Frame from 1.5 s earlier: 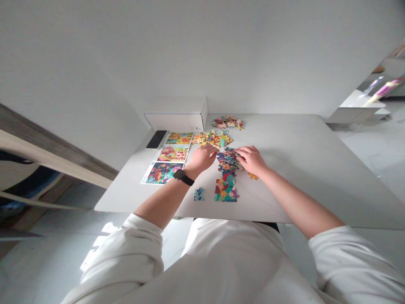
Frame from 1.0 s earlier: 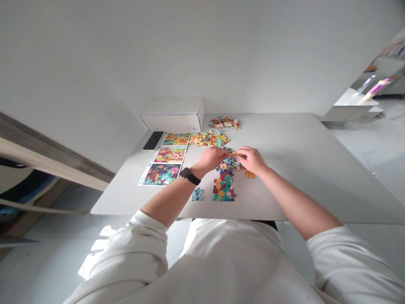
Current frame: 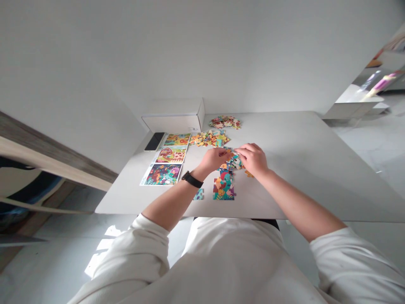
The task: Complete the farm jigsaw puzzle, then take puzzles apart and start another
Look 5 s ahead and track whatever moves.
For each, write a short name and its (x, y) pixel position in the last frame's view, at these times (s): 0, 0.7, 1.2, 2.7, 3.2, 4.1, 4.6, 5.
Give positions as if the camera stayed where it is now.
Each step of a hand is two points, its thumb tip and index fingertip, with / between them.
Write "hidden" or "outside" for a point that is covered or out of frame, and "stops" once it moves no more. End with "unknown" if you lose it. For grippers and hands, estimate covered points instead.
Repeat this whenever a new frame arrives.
assembled teal and orange puzzle section: (223, 187) (223, 187) (224, 187) (229, 185) (227, 184) (224, 177) hidden hidden
light blue puzzle piece: (199, 194) (199, 194) hidden hidden hidden (207, 182) hidden hidden
left hand: (231, 154)/(226, 161) (221, 186)/(221, 178) (219, 196)/(223, 189) (228, 193)/(229, 184) (227, 189)/(225, 176) (204, 187)/(209, 177) (232, 177)/(234, 169) (228, 168)/(231, 160)
right hand: (239, 153)/(233, 152) (232, 185)/(228, 178) (233, 199)/(229, 193) (233, 185)/(235, 178) (240, 167)/(240, 162) (231, 185)/(226, 176) (239, 168)/(234, 159) (242, 163)/(239, 157)

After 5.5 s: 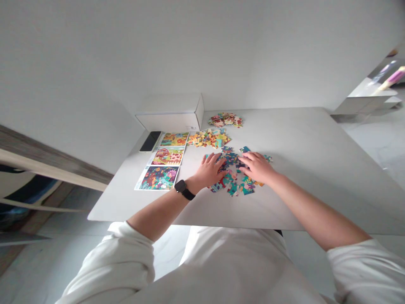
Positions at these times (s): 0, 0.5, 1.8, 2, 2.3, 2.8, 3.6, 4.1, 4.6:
pile of dark blue and teal puzzle pieces: (235, 171) (235, 174) (240, 176) (238, 176) (238, 176) (239, 176) (246, 176) (245, 176) (242, 179)
left hand: (225, 172)/(226, 161) (224, 178)/(224, 164) (233, 169)/(233, 158) (237, 163)/(236, 154) (232, 181)/(234, 164) (228, 185)/(231, 166) (237, 181)/(240, 164) (222, 192)/(227, 180) (223, 181)/(225, 173)
right hand: (240, 169)/(238, 161) (243, 164)/(240, 158) (259, 156)/(257, 152) (259, 160)/(255, 155) (250, 158)/(247, 152) (243, 167)/(239, 165) (254, 173)/(254, 165) (252, 169)/(253, 161) (236, 163)/(237, 160)

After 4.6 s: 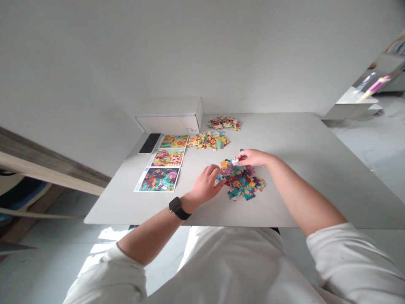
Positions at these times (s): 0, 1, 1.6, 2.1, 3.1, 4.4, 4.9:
pile of dark blue and teal puzzle pieces: (242, 179) (238, 178) (241, 180) (245, 178) (251, 161) (253, 140) (249, 139)
left hand: (224, 181)/(225, 174) (217, 160)/(218, 164) (240, 174)/(238, 162) (240, 188)/(245, 172) (247, 178)/(249, 155) (247, 153)/(250, 134) (228, 159)/(229, 158)
right hand: (235, 164)/(236, 161) (242, 161)/(243, 155) (249, 176)/(250, 171) (266, 179)/(261, 171) (254, 177)/(251, 157) (254, 146)/(252, 134) (253, 137)/(250, 128)

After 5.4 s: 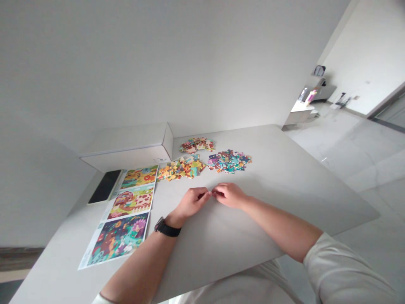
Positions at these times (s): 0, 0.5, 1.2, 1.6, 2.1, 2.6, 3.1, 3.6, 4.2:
teal and yellow corner puzzle piece: hidden hidden hidden hidden hidden (220, 173) (214, 181) (215, 183) (240, 190)
left hand: (211, 192)/(203, 201) (212, 195)/(203, 202) (212, 196)/(204, 202) (212, 196)/(204, 203) (211, 195)/(205, 203) (207, 179)/(204, 184) (212, 185)/(207, 186) (215, 188)/(208, 189) (223, 201)/(226, 191)
right hand: (214, 194)/(213, 197) (215, 193)/(213, 196) (225, 176)/(228, 166) (234, 165)/(231, 162) (229, 154)/(227, 155) (225, 174)/(226, 171) (216, 184)/(216, 177) (217, 180)/(216, 178) (240, 188)/(239, 184)

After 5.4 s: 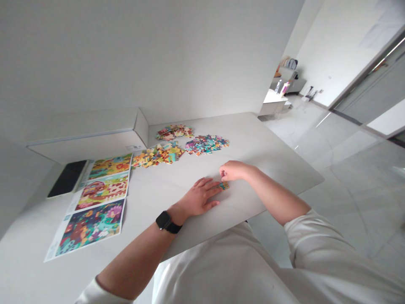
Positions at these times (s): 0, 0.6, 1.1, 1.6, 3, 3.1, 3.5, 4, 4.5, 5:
left hand: (219, 204)/(224, 191) (208, 189)/(212, 180) (190, 153)/(190, 145) (195, 160)/(194, 151) (204, 163)/(203, 155) (203, 163)/(202, 155) (203, 163)/(203, 154) (199, 158)/(199, 153) (196, 155)/(197, 154) (194, 156)/(195, 152)
right hand: (224, 181)/(223, 179) (217, 138)/(214, 138) (212, 145)/(207, 142) (203, 154)/(201, 152) (207, 143)/(209, 140) (207, 144)/(209, 140) (209, 147)/(207, 144) (213, 137)/(212, 135) (203, 140)/(205, 138) (203, 141)/(204, 136)

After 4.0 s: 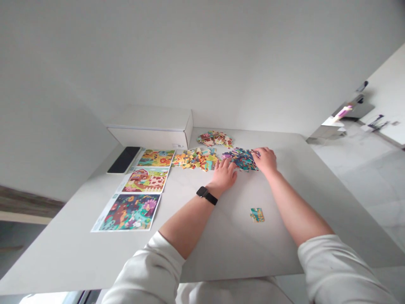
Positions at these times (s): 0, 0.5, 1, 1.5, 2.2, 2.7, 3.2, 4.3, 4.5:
purple and green puzzle piece: hidden hidden (241, 149) (253, 177) (250, 184) (253, 190) (255, 202) stops
left hand: (235, 172)/(235, 167) (233, 169)/(233, 167) (231, 169)/(233, 165) (243, 171)/(241, 177) (249, 184)/(242, 187) (249, 187)/(244, 194) (251, 198)/(249, 193) (254, 209)/(258, 209) (254, 212)/(258, 211)
right hand: (253, 153)/(253, 151) (241, 152)/(242, 151) (240, 154)/(243, 149) (257, 176)/(258, 172) (254, 181)/(254, 181) (254, 190)/(254, 185) (253, 202)/(256, 196) (257, 197)/(258, 194) (257, 199)/(259, 195)

